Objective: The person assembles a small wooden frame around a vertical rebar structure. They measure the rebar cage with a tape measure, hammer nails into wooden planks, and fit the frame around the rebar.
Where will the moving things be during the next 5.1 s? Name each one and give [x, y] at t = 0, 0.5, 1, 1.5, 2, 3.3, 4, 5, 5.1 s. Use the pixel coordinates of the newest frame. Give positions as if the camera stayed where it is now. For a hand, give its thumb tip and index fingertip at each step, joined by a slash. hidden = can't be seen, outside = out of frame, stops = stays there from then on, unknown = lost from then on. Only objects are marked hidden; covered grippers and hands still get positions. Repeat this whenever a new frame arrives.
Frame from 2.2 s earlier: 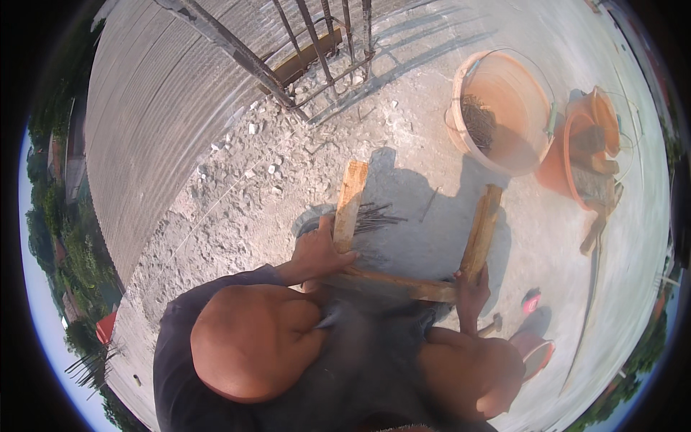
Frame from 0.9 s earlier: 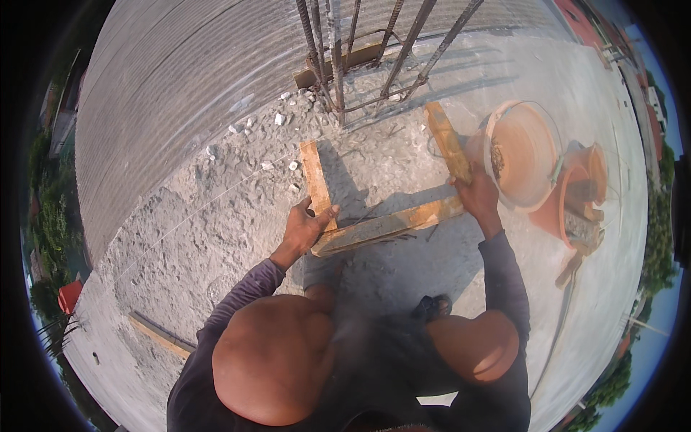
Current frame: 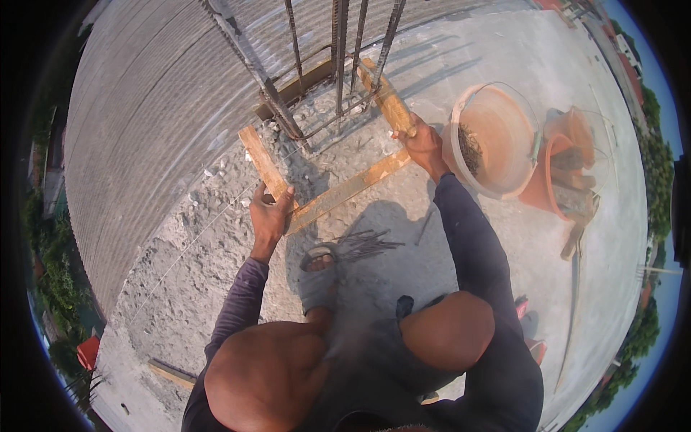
U-shaped wooden frame: [348, 190] [339, 158] [341, 145] [338, 137] [341, 141] [342, 147] stops
left hand: [292, 189]/[272, 182] [272, 172]/[255, 163] [270, 164]/[256, 157] [267, 163]/[251, 148] [272, 170]/[253, 156] [278, 167]/[265, 159] [280, 178]/[279, 185] [255, 160]/[238, 162] [261, 148]/[237, 153]
right hand: [396, 133]/[411, 112] [383, 100]/[399, 80] [396, 88]/[397, 80] [402, 81]/[396, 80] [401, 86]/[396, 83] [398, 90]/[401, 88] [397, 104]/[409, 100] [390, 88]/[403, 76] [389, 85]/[399, 73]

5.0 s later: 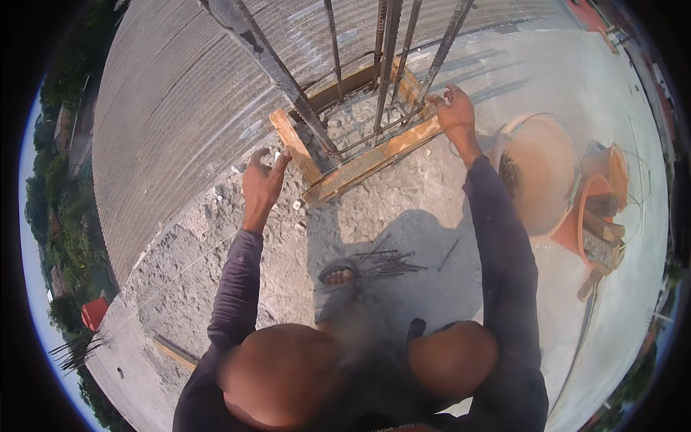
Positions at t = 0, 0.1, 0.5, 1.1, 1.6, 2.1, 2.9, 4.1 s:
left hand: [284, 162]/[267, 161] [292, 149]/[267, 149] [323, 154]/[316, 164] [314, 151]/[312, 157] [298, 161]/[295, 163] [302, 167]/[292, 167] [263, 166]/[264, 163] [337, 197]/[323, 185]
right hand: [434, 100]/[448, 88] [433, 97]/[444, 85] [460, 119]/[466, 114] [411, 170]/[422, 160] [406, 104]/[413, 97] [401, 106]/[406, 102] [403, 104]/[410, 98] [439, 110]/[443, 101]

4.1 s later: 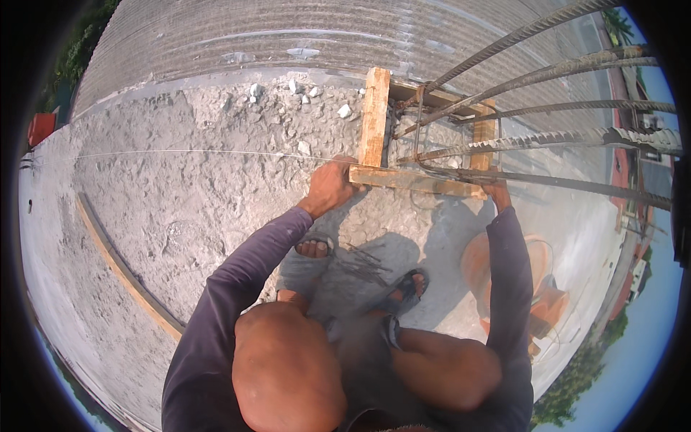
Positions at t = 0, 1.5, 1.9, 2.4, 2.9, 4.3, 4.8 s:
U-shaped wooden frame: [417, 183] [416, 180] [414, 181] [413, 181] [417, 179] [407, 174] [402, 174]
left hand: [364, 187]/[357, 166] [363, 185]/[359, 159] [368, 190]/[349, 162] [360, 181]/[351, 163] [353, 172]/[348, 157] [368, 118]/[340, 96] [371, 117]/[350, 95]
right hand: [474, 174]/[481, 169] [478, 168]/[480, 162] [475, 172]/[477, 165] [474, 175]/[476, 168] [464, 169]/[466, 152] [471, 145]/[475, 147] [458, 151]/[467, 152]

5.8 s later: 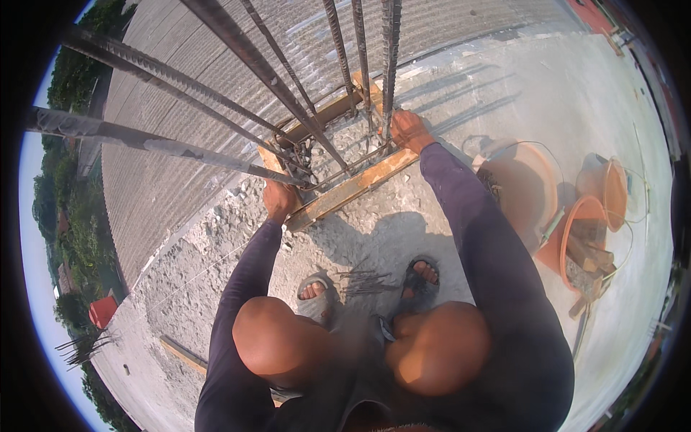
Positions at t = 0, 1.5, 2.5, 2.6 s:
left hand: [289, 177]/[272, 175] [307, 219]/[323, 220] [305, 221]/[320, 224] [303, 220]/[319, 224]

